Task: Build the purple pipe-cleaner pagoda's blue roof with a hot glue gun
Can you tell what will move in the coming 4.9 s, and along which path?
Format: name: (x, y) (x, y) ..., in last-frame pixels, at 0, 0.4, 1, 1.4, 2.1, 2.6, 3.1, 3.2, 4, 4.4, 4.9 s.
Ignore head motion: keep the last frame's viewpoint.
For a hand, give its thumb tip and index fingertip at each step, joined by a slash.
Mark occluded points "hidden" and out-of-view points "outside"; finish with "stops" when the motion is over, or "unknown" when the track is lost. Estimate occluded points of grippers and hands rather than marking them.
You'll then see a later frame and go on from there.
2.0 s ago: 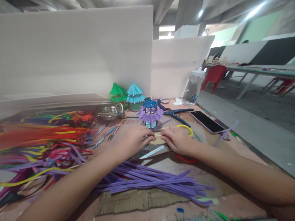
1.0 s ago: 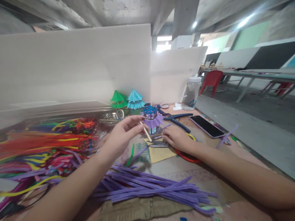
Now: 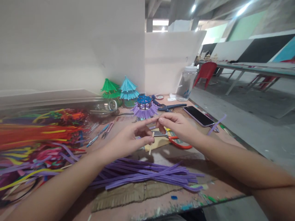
short wooden stick: (152, 143) (148, 128) (147, 94) (145, 93) stops
left hand: (156, 139)/(160, 119) (148, 125)/(149, 120) (133, 111)/(133, 108) (131, 110)/(131, 107) (131, 111)/(131, 109) stops
right hand: (157, 120)/(158, 129) (156, 122)/(159, 126) (146, 92)/(144, 90) (146, 87)/(144, 88) (146, 87)/(143, 87) (145, 89)/(142, 87) (145, 94)/(142, 87) stops

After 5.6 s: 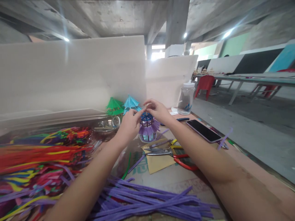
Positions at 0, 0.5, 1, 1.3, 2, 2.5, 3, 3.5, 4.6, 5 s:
short wooden stick: (147, 111) (146, 112) (146, 111) (147, 111) (145, 110) (141, 118) (146, 110) (143, 113) (154, 159) (155, 160)
light purple pen: (159, 145) (159, 145) (159, 145) (159, 145) (159, 145) (159, 145) (159, 145) (159, 145) (175, 155) (174, 157)
left hand: (139, 118)/(146, 110) (138, 121)/(142, 122) (131, 118)/(133, 119) (131, 119)/(133, 120) (139, 117)/(140, 114) (142, 116)/(142, 116) (139, 115)/(138, 113) (146, 120)/(147, 121) (151, 161)/(153, 166) (152, 162)/(151, 168)
right hand: (147, 110)/(143, 106) (147, 111)/(144, 106) (147, 110)/(144, 106) (148, 105)/(145, 106) (146, 106)/(144, 106) (140, 110)/(138, 111) (146, 106)/(145, 108) (145, 107)/(143, 108) (157, 155)/(160, 155) (156, 158)/(163, 160)

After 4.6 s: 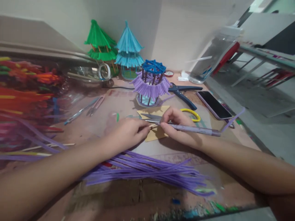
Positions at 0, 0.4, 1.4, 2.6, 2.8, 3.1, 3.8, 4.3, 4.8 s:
right hand: (161, 123)/(165, 124) (157, 127)/(166, 130) (157, 125)/(166, 130) (157, 126)/(166, 130) (157, 126)/(166, 130) (157, 127)/(165, 130) (159, 126)/(168, 131) (157, 127)/(166, 131) (157, 126)/(165, 130)

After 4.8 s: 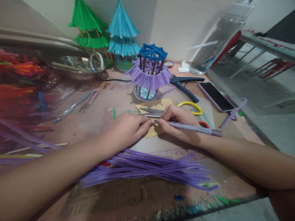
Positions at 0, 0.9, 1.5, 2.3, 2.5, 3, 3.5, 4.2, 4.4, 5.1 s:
short wooden stick: (153, 122) (153, 121) (153, 121) (153, 120) (153, 120) (153, 120) (153, 120) (150, 104) (147, 104) (160, 122)
light purple pen: (190, 128) (189, 128) (189, 128) (189, 127) (189, 128) (189, 128) (189, 127) (174, 113) (166, 102) (167, 102)
left hand: (151, 122)/(144, 132) (150, 122)/(145, 131) (150, 122)/(145, 131) (150, 121)/(143, 132) (150, 120)/(142, 132) (150, 119)/(143, 131) (151, 119)/(142, 131) (146, 111)/(147, 115) (148, 111)/(147, 112) (157, 130)/(148, 136)
right hand: (158, 122)/(167, 125) (158, 122)/(167, 125) (158, 122)/(167, 125) (157, 122)/(167, 125) (158, 122)/(167, 124) (158, 122)/(167, 125) (158, 121)/(166, 124) (173, 101)/(166, 102) (175, 101)/(171, 96) (169, 105)/(165, 102)

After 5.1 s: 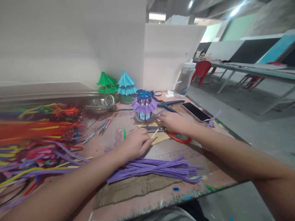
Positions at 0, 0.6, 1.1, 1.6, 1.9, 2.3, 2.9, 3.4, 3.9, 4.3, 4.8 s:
short wooden stick: (155, 134) (151, 140) stops
light purple pen: (159, 120) (172, 125) (167, 125) (170, 127) (168, 128) stops
left hand: (153, 139)/(148, 146) (151, 147)/(145, 143) (147, 140)/(145, 143) stops
right hand: (161, 122)/(158, 120) (161, 123)/(162, 123) (154, 124)/(156, 132) (153, 133)/(159, 134) stops

